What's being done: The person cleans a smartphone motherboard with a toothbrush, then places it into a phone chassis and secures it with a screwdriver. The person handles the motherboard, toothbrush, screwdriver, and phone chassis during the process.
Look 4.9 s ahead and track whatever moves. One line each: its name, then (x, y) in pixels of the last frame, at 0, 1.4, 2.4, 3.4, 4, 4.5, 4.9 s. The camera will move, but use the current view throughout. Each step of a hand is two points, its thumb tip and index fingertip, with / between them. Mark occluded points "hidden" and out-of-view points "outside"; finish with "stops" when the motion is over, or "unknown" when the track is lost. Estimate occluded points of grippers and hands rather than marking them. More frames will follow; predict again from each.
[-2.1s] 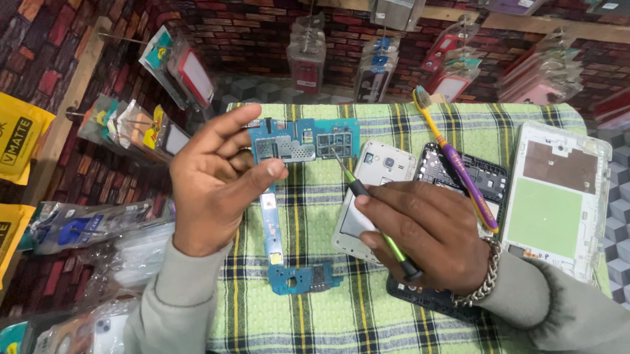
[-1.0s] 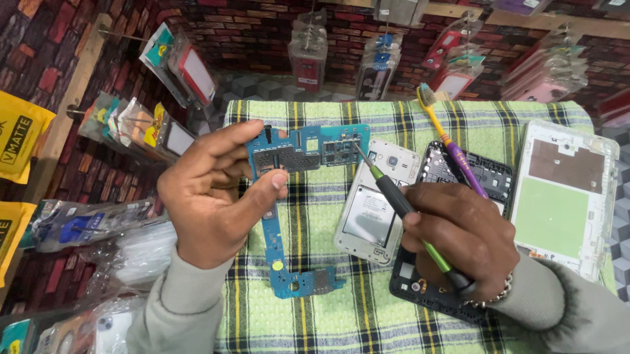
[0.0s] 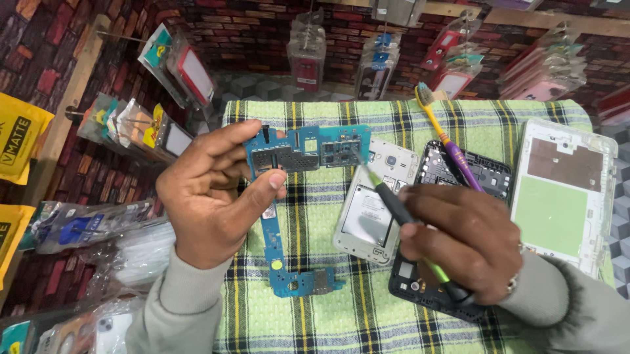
green and black screwdriver: (409, 226) (390, 216) stops
yellow and purple toothbrush: (455, 154) (399, 167) (408, 160) (406, 190) (408, 171) (405, 174) (404, 176)
left hand: (277, 174)/(256, 126) (273, 168)/(252, 117) (271, 166)/(254, 117) (280, 172)/(265, 119) (283, 171)/(269, 121) stops
right hand: (393, 217)/(414, 220) (422, 168)/(402, 161) (442, 170)/(414, 154) (426, 173)/(415, 162) (423, 173)/(417, 165) (413, 177)/(412, 172) (420, 175)/(414, 174)

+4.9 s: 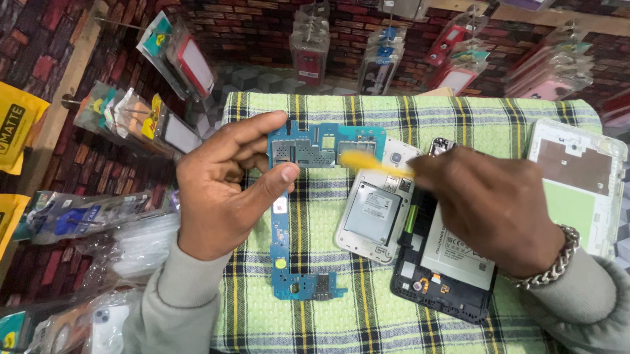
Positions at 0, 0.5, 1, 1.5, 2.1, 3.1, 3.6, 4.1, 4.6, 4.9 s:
blue motherboard: (304, 154) (304, 154) (309, 153) (307, 149) (311, 148) (307, 146) (314, 147) stops
yellow and purple toothbrush: (415, 175) (411, 183) (400, 198) (406, 188) (396, 194) (401, 178) (394, 188) (395, 190) stops
left hand: (296, 168)/(283, 116) (294, 169)/(287, 135) (299, 179)/(290, 135) (280, 181)/(288, 122) (274, 184)/(287, 123) (276, 178)/(285, 115) (282, 184)/(290, 122) stops
right hand: (431, 174)/(425, 173) (411, 188)/(418, 164) (402, 197)/(399, 174) (408, 193)/(423, 169) (394, 195)/(408, 164) (395, 190)/(413, 177) (390, 199)/(404, 184) (397, 199)/(401, 182) (398, 194)/(408, 176) (401, 192)/(412, 176)

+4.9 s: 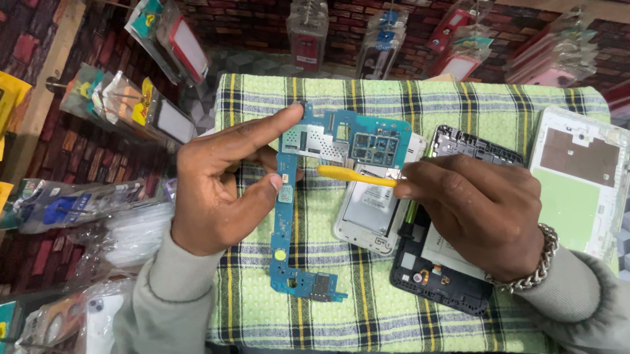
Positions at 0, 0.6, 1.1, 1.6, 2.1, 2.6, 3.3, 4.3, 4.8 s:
blue motherboard: (313, 142) (313, 146) (322, 155) (309, 145) (312, 144) (278, 121) (321, 143) stops
yellow and purple toothbrush: (399, 184) (395, 187) (391, 196) (392, 181) (400, 172) (418, 180) (368, 242) (362, 247) (366, 248)
left hand: (278, 175)/(290, 112) (277, 180)/(303, 113) (285, 189)/(319, 128) (298, 165)/(296, 136) (294, 157)/(289, 145) (256, 130)/(242, 114) (299, 159)/(309, 129) stops
right hand: (401, 184)/(413, 168) (396, 194)/(413, 177) (387, 204)/(414, 191) (393, 193)/(412, 183) (404, 178)/(416, 171) (418, 184)/(434, 171) (376, 238)/(357, 211) (373, 261)/(345, 240) (378, 265)/(357, 250)

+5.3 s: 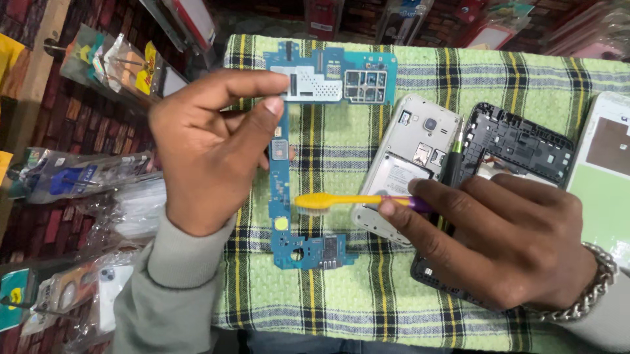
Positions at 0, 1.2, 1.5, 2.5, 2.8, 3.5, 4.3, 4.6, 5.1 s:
blue motherboard: (305, 87) (335, 122) (335, 113) (325, 107) (310, 97) (214, 142) (302, 89) (304, 86) (312, 87)
yellow and purple toothbrush: (406, 202) (389, 233) (384, 238) (374, 243) (371, 247) (373, 246) (389, 188) (390, 176) (412, 170)
left hand: (276, 100)/(279, 79) (294, 123)/(320, 115) (304, 118)/(325, 107) (292, 113)/(310, 97) (275, 110)/(289, 94) (191, 68)/(183, 61) (286, 109)/(256, 41) (290, 119)/(264, 46) (297, 121)/(267, 43)
right hand: (406, 223)/(385, 203) (400, 255)/(369, 239) (401, 263)/(371, 243) (393, 265)/(365, 247) (395, 268)/(370, 250) (391, 270)/(376, 247) (407, 205)/(391, 179) (421, 202)/(402, 179) (426, 174)/(416, 152)

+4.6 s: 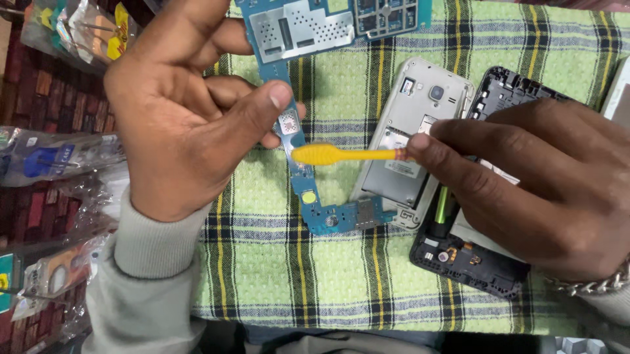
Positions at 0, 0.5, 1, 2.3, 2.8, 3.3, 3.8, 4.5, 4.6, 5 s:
blue motherboard: (297, 33) (308, 36) (305, 21) (286, 37) outside outside outside (616, 123) outside (530, 8)
green and black screwdriver: (444, 192) (444, 192) (444, 192) (454, 187) (468, 129) (409, 156) (350, 166) stops
yellow and purple toothbrush: (408, 153) (438, 147) outside (575, 73) stops
small white phone without back cover: (411, 143) (411, 143) (411, 143) (411, 143) (411, 143) (352, 155) (318, 148) stops
black chassis with Samsung battery: (504, 182) (504, 182) (504, 182) (504, 182) (504, 182) (504, 182) (504, 182) (480, 205) (478, 244) (479, 209)
left hand: (280, 78)/outside (290, 81)/outside (286, 65)/outside (257, 66)/outside (180, 17)/outside (161, 18)/outside (186, 33)/outside (518, 127)/(526, 76) (571, 123)/(577, 68) (522, 25)/outside
right hand: (437, 182)/(416, 155) (447, 150)/(437, 123) (604, 71)/(624, 27) (432, 142)/(452, 123) (451, 171)/(436, 141) (431, 192)/(402, 163) (451, 179)/(433, 167) (509, 118)/(522, 85) (474, 170)/(478, 139) (478, 174)/(477, 137)

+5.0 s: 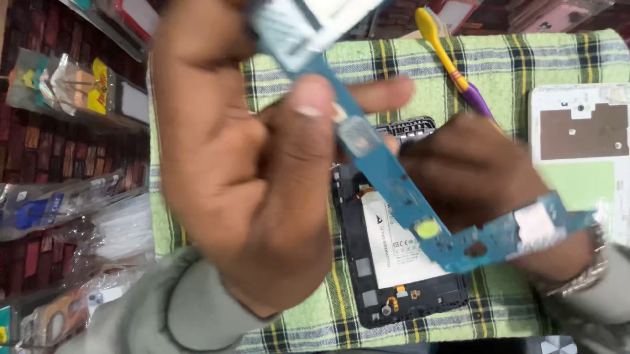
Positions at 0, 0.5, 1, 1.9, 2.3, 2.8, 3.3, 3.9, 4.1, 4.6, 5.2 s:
blue motherboard: (330, 84) (267, 118) (242, 122) (268, 144) (288, 150) (286, 150) (279, 142) (428, 176) (410, 196) (400, 178) (392, 163)
left hand: (311, 104)/(280, 3) (255, 122)/(214, 33) (148, 103)/(104, 44) (184, 107)/(151, 55) (199, 100)/(174, 52) (200, 108)/(180, 56) (280, 118)/(278, 56) (382, 212)/(395, 106) (383, 215)/(395, 122) (378, 202)/(397, 128) (365, 189)/(373, 148)
right hand: (395, 192)/(382, 162) (413, 159)/(410, 149) (385, 189)/(406, 177) (419, 218)/(406, 167) (429, 214)/(435, 199) (406, 222)/(382, 198) (401, 212)/(394, 194) (518, 162)/(533, 135) (515, 188)/(536, 147) (437, 214)/(420, 157) (429, 189)/(412, 149)

